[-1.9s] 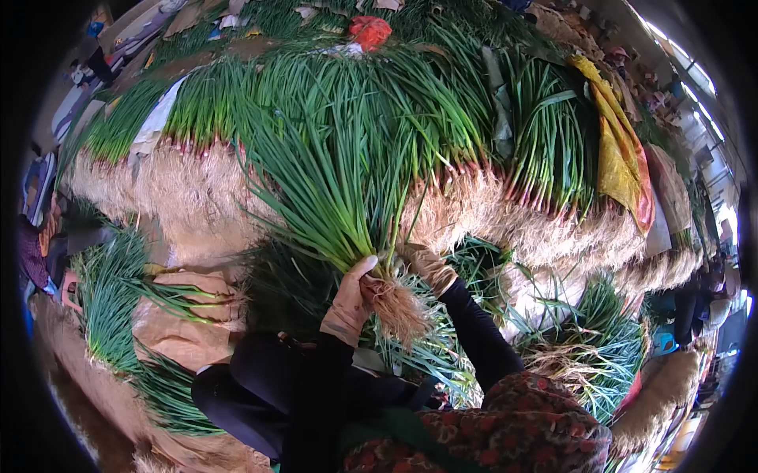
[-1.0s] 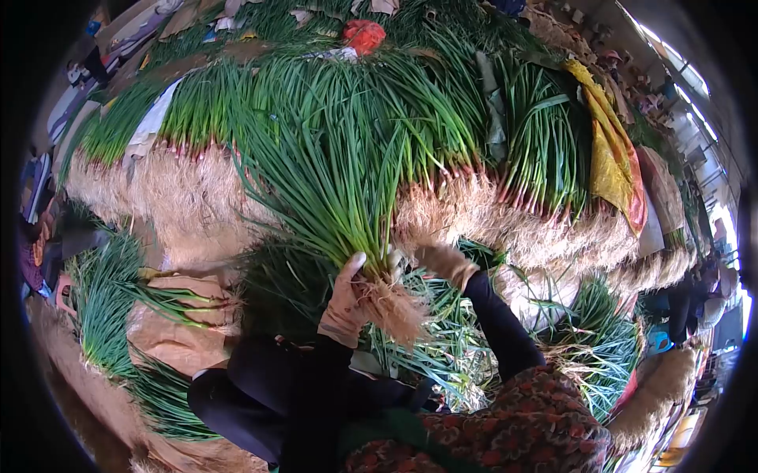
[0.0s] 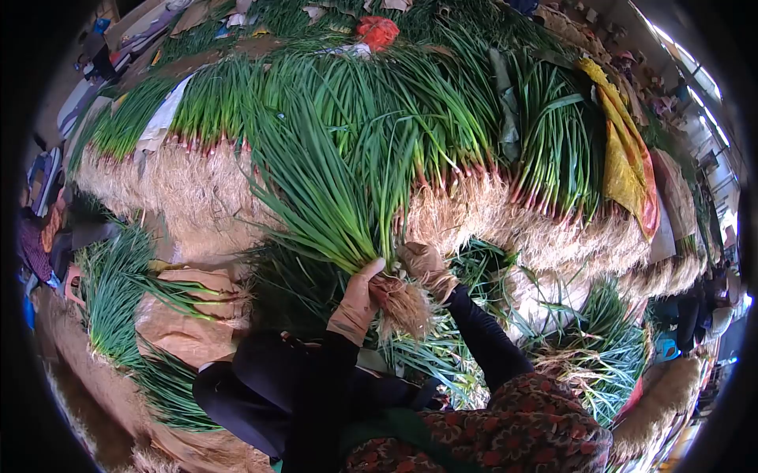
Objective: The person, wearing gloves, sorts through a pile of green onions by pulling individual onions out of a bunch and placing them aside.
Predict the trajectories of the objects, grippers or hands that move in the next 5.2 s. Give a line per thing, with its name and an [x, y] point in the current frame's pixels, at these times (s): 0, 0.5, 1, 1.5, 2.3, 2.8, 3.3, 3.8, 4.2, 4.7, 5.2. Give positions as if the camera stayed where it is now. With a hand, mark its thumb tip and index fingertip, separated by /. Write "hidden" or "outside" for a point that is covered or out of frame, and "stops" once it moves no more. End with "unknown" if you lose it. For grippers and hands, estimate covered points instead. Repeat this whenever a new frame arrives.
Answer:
left hand: [381, 263]/[386, 262] [371, 259]/[387, 262] [366, 252]/[392, 245] [380, 254]/[396, 251] [370, 258]/[389, 255] [366, 260]/[388, 257] [363, 251]/[388, 242] [369, 255]/[388, 252] [354, 259]/[382, 252] [361, 255]/[389, 248] [368, 257]/[384, 257]
right hand: [395, 250]/[393, 252] [386, 242]/[381, 241] [428, 187]/[427, 184] [405, 261]/[394, 258] [400, 208]/[402, 219] [379, 245]/[374, 247] [419, 187]/[426, 191] [409, 248]/[405, 245] [379, 258]/[370, 255] [405, 183]/[418, 181] [416, 237]/[412, 228]

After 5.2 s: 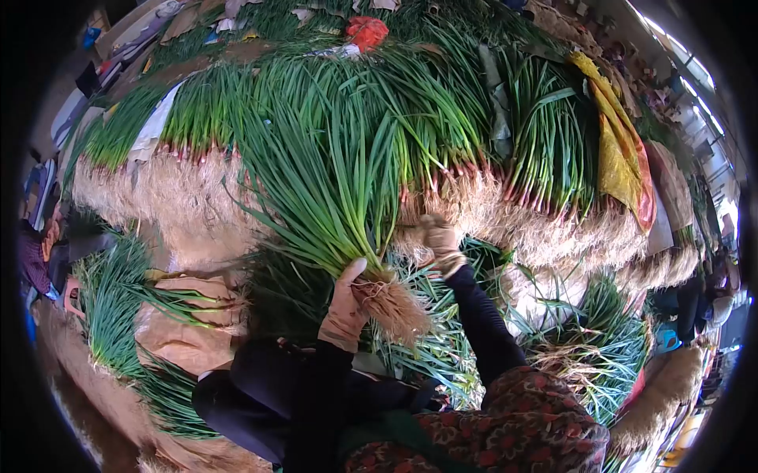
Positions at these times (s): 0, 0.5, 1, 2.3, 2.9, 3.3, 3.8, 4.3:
right hand: [409, 239]/[404, 229] [380, 250]/[380, 237] [403, 173]/[409, 172] [601, 361]/[605, 361] [391, 220]/[397, 216] [395, 240]/[392, 236] [386, 225]/[378, 236] [386, 230]/[377, 240]

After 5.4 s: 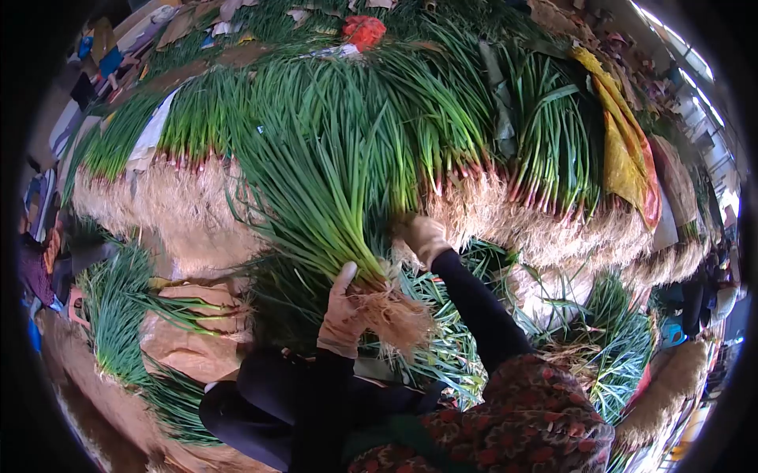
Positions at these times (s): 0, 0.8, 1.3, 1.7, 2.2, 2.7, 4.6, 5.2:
left hand: [350, 264]/[376, 258] [362, 267]/[381, 260] [348, 261]/[379, 253] [369, 265]/[386, 264] [343, 264]/[373, 253] [314, 268]/[358, 250] [339, 269]/[370, 254] [359, 264]/[385, 257]
right hand: [400, 229]/[409, 227] [403, 225]/[395, 233] [400, 201]/[407, 197] [388, 250]/[389, 244] [406, 256]/[402, 248] [479, 222]/[472, 228] [389, 289]/[383, 281] [403, 255]/[408, 257]

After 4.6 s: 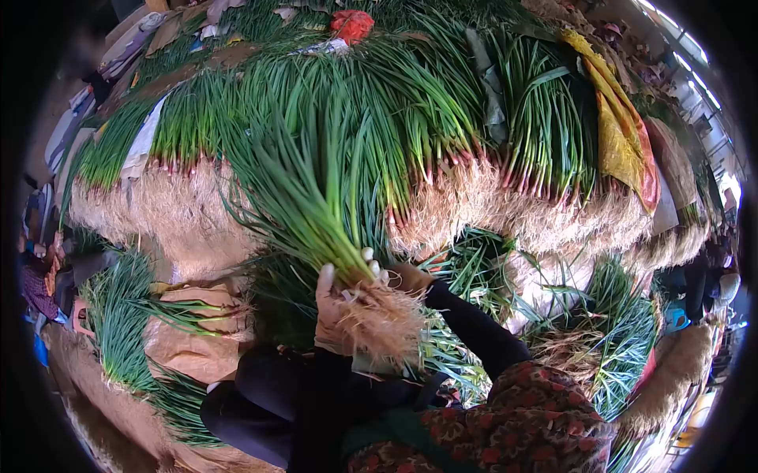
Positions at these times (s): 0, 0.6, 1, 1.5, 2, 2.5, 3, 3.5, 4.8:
large bunch of green onions: [320, 225] [327, 223] [331, 221] [329, 223] [318, 222] [281, 228] [287, 230] [326, 224] [332, 230]
left hand: [328, 263]/[359, 246] [348, 257]/[375, 248] [354, 262]/[373, 257] [344, 260]/[372, 259] [298, 256]/[335, 243] [267, 263]/[303, 244] [268, 265]/[306, 244] [348, 262]/[376, 255] [352, 271]/[375, 267]
right hand: [385, 281]/[378, 273] [395, 246]/[401, 247] [379, 240]/[375, 239] [376, 225]/[366, 233] [383, 236]/[387, 231] [370, 288]/[361, 280] [357, 240]/[356, 234] [387, 226]/[380, 226] [407, 240]/[402, 237]

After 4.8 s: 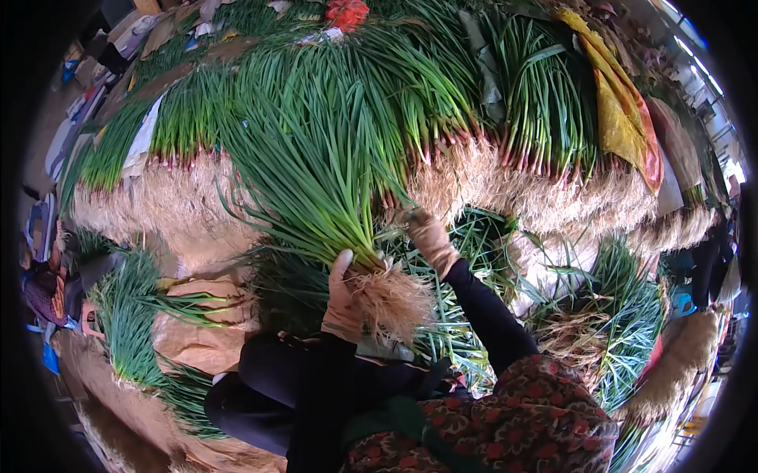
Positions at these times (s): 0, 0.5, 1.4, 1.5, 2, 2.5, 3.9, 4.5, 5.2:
large bunch of green onions: [328, 213] [330, 213] [330, 217] [329, 213] [282, 231] [283, 214] [214, 390] [194, 354] [194, 354]
small bunch of green onions: hidden hidden hidden hidden hidden hidden hidden [381, 156] [365, 197]
left hand: [349, 254]/[372, 249] [350, 252]/[370, 246] [347, 253]/[375, 243] [339, 250]/[372, 240] [280, 269]/[303, 235] [284, 260]/[311, 230] [236, 380]/[245, 371] [155, 261]/[164, 241] [369, 238]/[373, 237]
right hand: [406, 222]/[401, 219] [376, 226]/[378, 211] [395, 232]/[395, 228] [413, 252]/[415, 247] [373, 310]/[366, 293] [399, 234]/[390, 239] [430, 248]/[425, 240] [394, 207]/[401, 198] [399, 227]/[405, 223]

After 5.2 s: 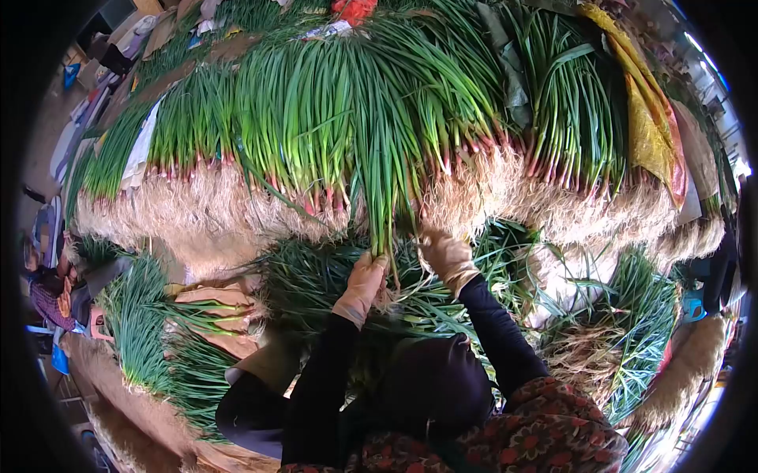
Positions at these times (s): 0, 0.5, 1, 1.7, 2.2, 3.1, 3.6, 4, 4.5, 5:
small bunch of green onions: [380, 210] [371, 219] [375, 218] [373, 238] [330, 238] [354, 243] [331, 226] [335, 227] [368, 237] [370, 244]
left hand: [385, 255]/[389, 254] [376, 268]/[372, 268] [369, 271]/[366, 271] [369, 285]/[384, 295] [367, 283]/[375, 278] [376, 277]/[386, 280] [365, 254]/[385, 244] [377, 256]/[383, 247] [387, 268]/[394, 275] [379, 282]/[404, 274]
right hand: [417, 243]/[424, 237] [389, 243]/[388, 244] [377, 242]/[380, 233] [385, 245]/[382, 255] [379, 255]/[387, 244] [390, 249]/[384, 260] [444, 191]/[443, 184] [416, 192]/[414, 189] [395, 250]/[392, 258] [388, 279]/[378, 274]

